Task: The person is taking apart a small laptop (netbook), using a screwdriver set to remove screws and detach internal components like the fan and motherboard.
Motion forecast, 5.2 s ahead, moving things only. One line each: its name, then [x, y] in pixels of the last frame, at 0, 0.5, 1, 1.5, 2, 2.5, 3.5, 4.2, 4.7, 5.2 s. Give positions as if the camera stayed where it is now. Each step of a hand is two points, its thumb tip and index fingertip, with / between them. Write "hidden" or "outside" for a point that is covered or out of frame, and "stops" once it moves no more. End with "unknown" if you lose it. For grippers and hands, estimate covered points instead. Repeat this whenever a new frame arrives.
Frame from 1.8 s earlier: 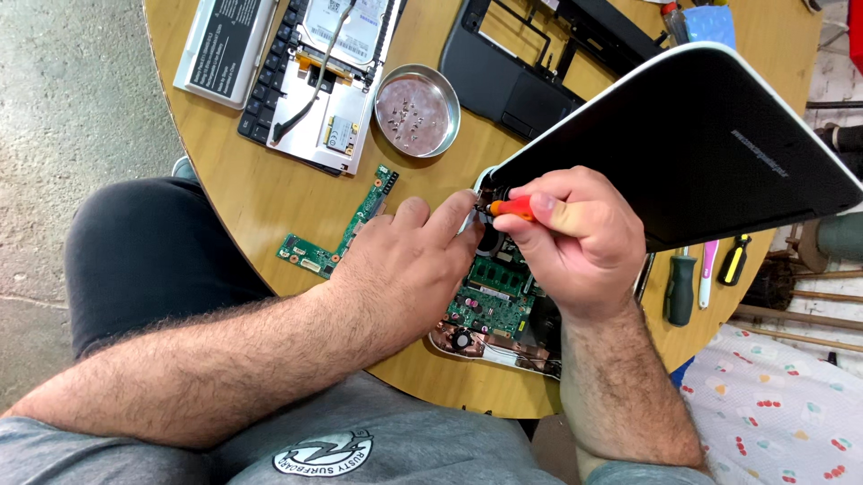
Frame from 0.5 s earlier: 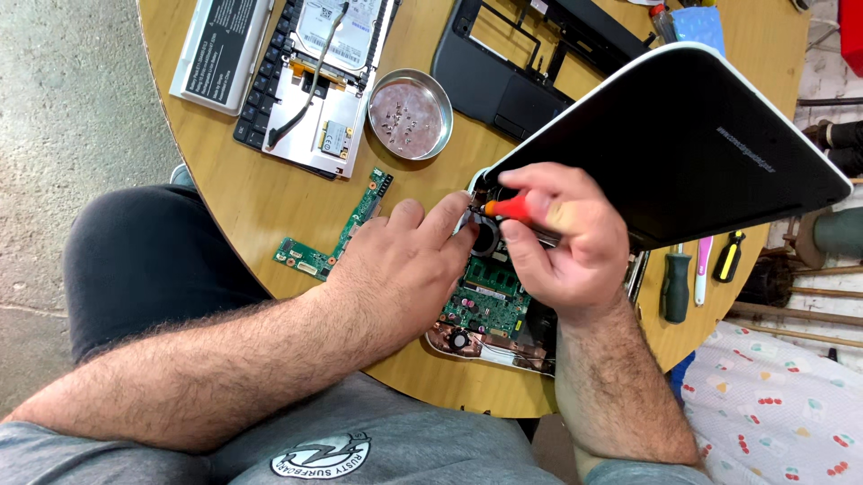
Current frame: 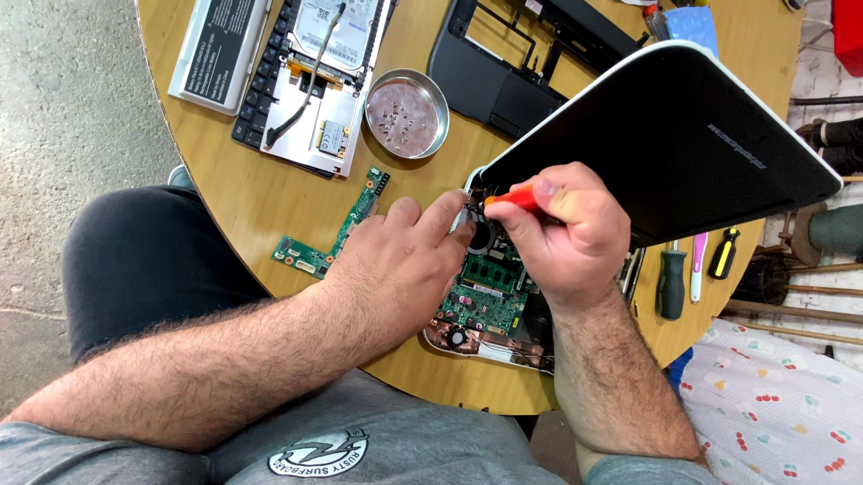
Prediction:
red and orange precision screwdriver: [514, 199] [503, 202] [507, 203] [504, 201] [508, 204] [514, 200] [508, 200] [509, 202] [505, 200] [496, 206]
right hand: [485, 212]/[523, 208] [475, 206]/[502, 203] [484, 210]/[528, 209] [488, 209]/[527, 206] [486, 218]/[539, 206] [494, 209]/[544, 200] [509, 207]/[536, 208] [510, 209]/[529, 199] [497, 202]/[517, 192] [501, 216]/[504, 198]

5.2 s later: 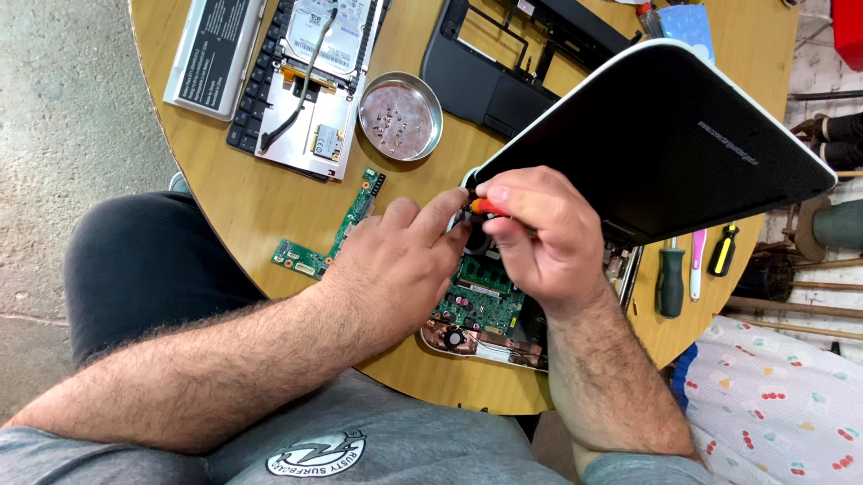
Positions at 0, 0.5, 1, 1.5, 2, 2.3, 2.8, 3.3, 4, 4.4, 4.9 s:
red and orange precision screwdriver: [488, 206] [503, 203] [504, 210] [541, 209] [759, 309] [829, 370] [658, 301] [609, 281] [609, 281] [850, 330] outside
left hand: [445, 262]/[460, 232] [444, 255]/[464, 222] [445, 253]/[455, 233] [452, 263]/[454, 233] [452, 231]/[453, 219] [453, 234]/[461, 221] [479, 263]/[476, 221] [480, 279]/[471, 230] [474, 274]/[465, 238] [455, 315]/[471, 266] [449, 365]/[446, 359]
right hand: [493, 216]/[495, 198] [505, 199]/[495, 192] [478, 204]/[487, 194] [563, 223]/[548, 193] [826, 348]/[755, 278] outside/[809, 334] [653, 311]/[618, 278] [600, 285]/[580, 266] [602, 286]/[579, 264] outside/[858, 299] outside

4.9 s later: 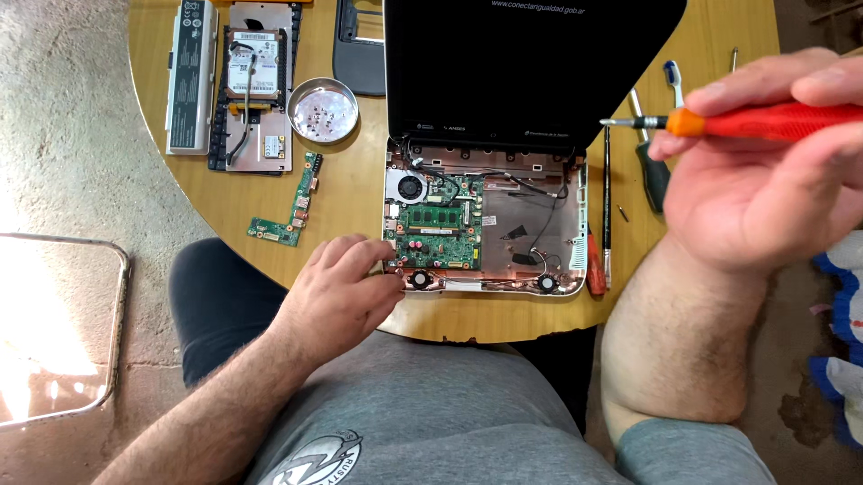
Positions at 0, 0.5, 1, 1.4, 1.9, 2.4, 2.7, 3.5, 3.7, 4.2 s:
red and orange precision screwdriver: [748, 123] [480, 167] [416, 178] [415, 180] [405, 186] [405, 186] [405, 190] [421, 195] [425, 197] [433, 199]
left hand: [400, 290]/[395, 285] [404, 290]/[390, 281] [392, 277]/[376, 277] [391, 274]/[375, 274] [390, 274]/[375, 274] [390, 273]/[375, 272] [389, 271]/[375, 272] [368, 279]/[369, 290] [375, 281]/[376, 292] [377, 279]/[378, 288]
right hand: [856, 137]/[798, 86] [469, 176]/[476, 155] [403, 181]/[398, 174] [412, 189]/[416, 167] [402, 197]/[403, 173] [398, 192]/[401, 176] [398, 195]/[400, 187] [439, 188]/[431, 205] [458, 195]/[446, 201] [443, 196]/[462, 197]

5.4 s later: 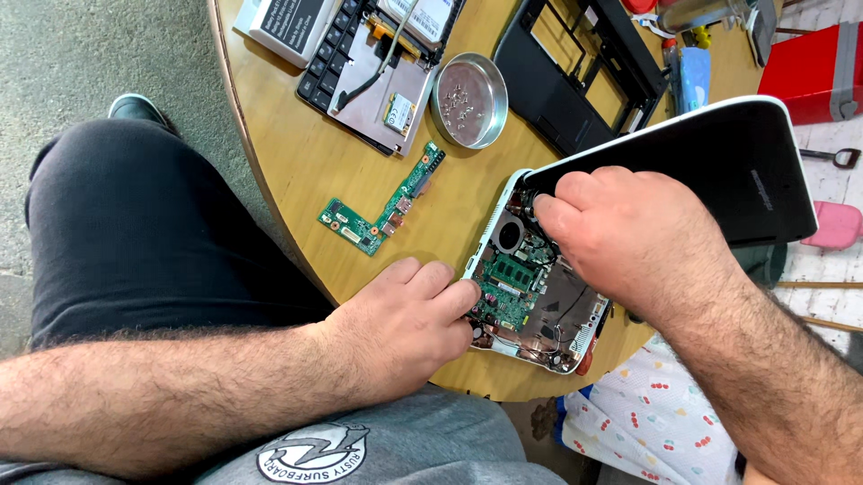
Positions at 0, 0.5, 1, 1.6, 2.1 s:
left hand: [442, 326]/[439, 340] [442, 328]/[439, 340] [441, 327]/[439, 338] [452, 337]/[458, 334] [453, 335]/[457, 335]
right hand: [577, 226]/[570, 229] [572, 229]/[574, 229] [563, 220]/[560, 221] [537, 203]/[571, 213] [569, 223]/[563, 217]

